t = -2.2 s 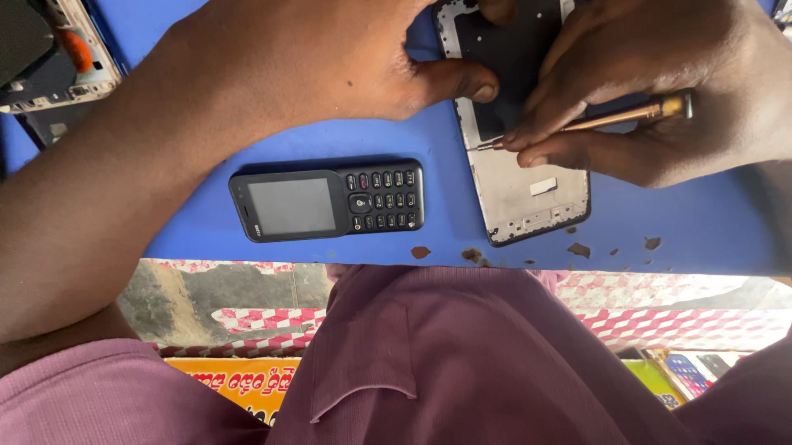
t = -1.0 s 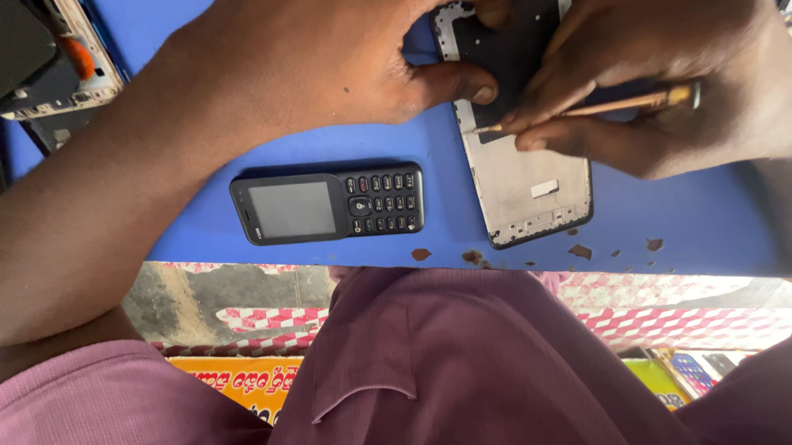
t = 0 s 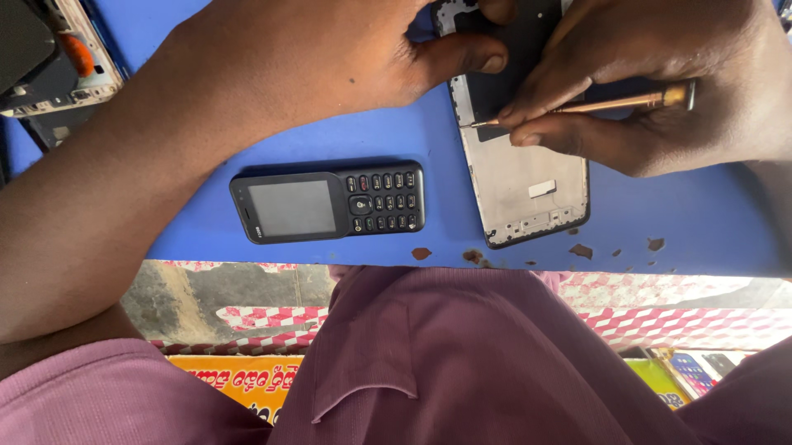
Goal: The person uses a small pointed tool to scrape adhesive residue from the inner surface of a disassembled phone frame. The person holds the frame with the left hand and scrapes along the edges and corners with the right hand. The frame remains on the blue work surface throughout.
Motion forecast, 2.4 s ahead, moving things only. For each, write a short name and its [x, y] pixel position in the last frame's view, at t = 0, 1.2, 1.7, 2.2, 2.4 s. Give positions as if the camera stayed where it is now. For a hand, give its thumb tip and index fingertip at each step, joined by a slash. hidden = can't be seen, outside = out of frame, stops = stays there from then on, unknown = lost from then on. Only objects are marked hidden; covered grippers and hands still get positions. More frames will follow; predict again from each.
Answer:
copper-coloured precision screwdriver: [587, 108] [596, 93] [587, 93] stops
right hand: [527, 145]/[509, 121] [527, 126]/[523, 106] [518, 124]/[516, 100] [517, 122]/[512, 99] [514, 134]/[503, 107]

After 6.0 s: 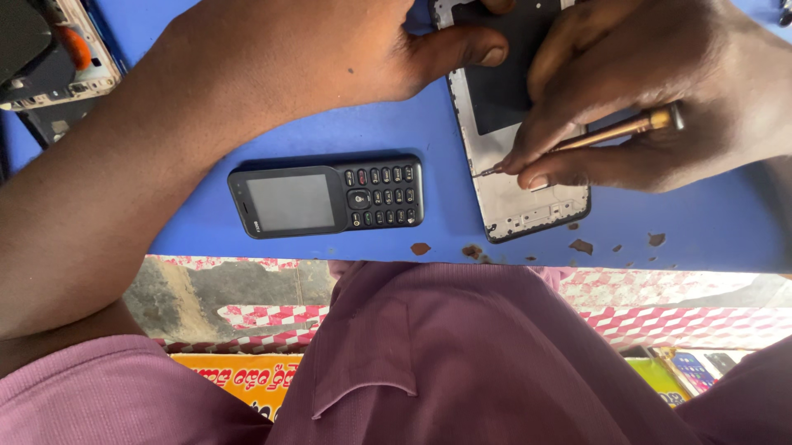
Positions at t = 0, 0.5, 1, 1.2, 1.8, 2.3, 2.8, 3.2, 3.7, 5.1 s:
copper-coloured precision screwdriver: [584, 141] [577, 141] [586, 117] [624, 110] [577, 183] [579, 182] [579, 179] [584, 180] [584, 182] [626, 217]
right hand: [537, 186]/[524, 167] [527, 182]/[513, 159] [540, 152]/[523, 135] [572, 145]/[548, 123] [515, 177]/[509, 152] [509, 178]/[514, 167] [506, 180]/[515, 171] [513, 190]/[515, 182] [509, 190]/[512, 181] [552, 238]/[545, 220]

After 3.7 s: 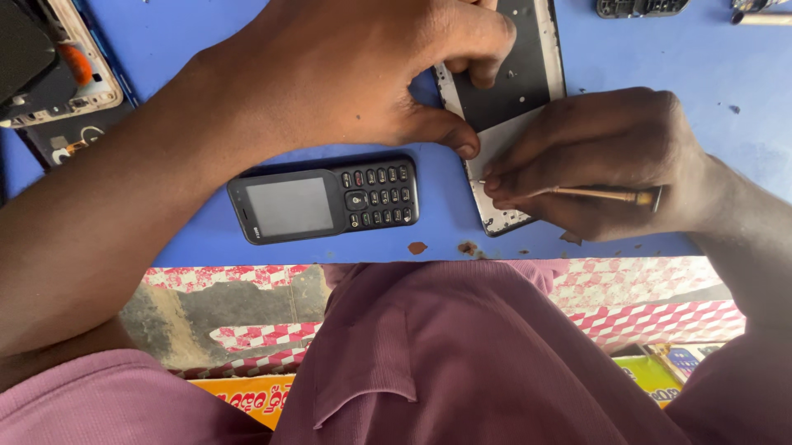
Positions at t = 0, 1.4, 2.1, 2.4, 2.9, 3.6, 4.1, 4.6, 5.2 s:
copper-coloured precision screwdriver: [569, 190] [610, 222] [607, 187] [580, 197] [576, 193] [580, 198] [575, 180] [574, 185] [576, 196]
silver and black smartphone frame: [507, 104] [513, 105] [528, 106] [527, 109] [524, 109] [520, 106] stops
left hand: [469, 152]/[467, 70] [468, 155]/[468, 70] [478, 128]/[480, 50] [476, 127]/[478, 51] [475, 129]/[477, 47] [474, 128]/[472, 47] stops
right hand: [499, 199]/[503, 191] [541, 244]/[535, 227] [560, 186]/[555, 168] [537, 199]/[539, 183] [533, 200]/[535, 183] [537, 212]/[537, 196] [532, 201]/[530, 184] [529, 207]/[532, 191] [535, 213]/[532, 202]

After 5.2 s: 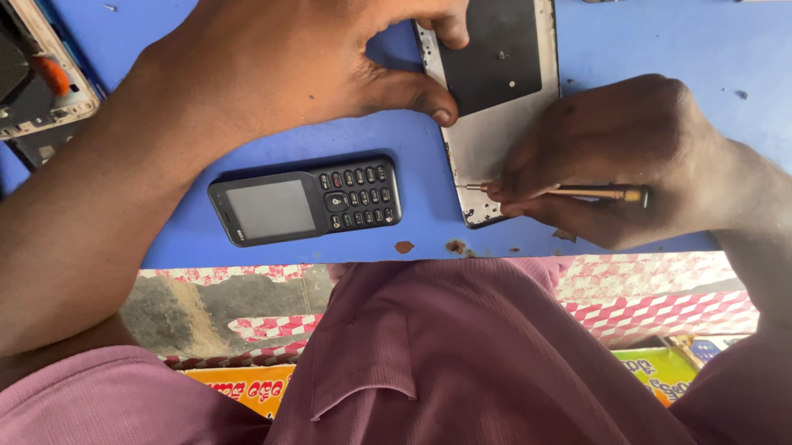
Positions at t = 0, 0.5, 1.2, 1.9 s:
copper-coloured precision screwdriver: [559, 190] [557, 195] [563, 196] [560, 211]
right hand: [519, 209]/[511, 198] [523, 221]/[511, 208] [522, 226]/[513, 212] [519, 242]/[507, 224]

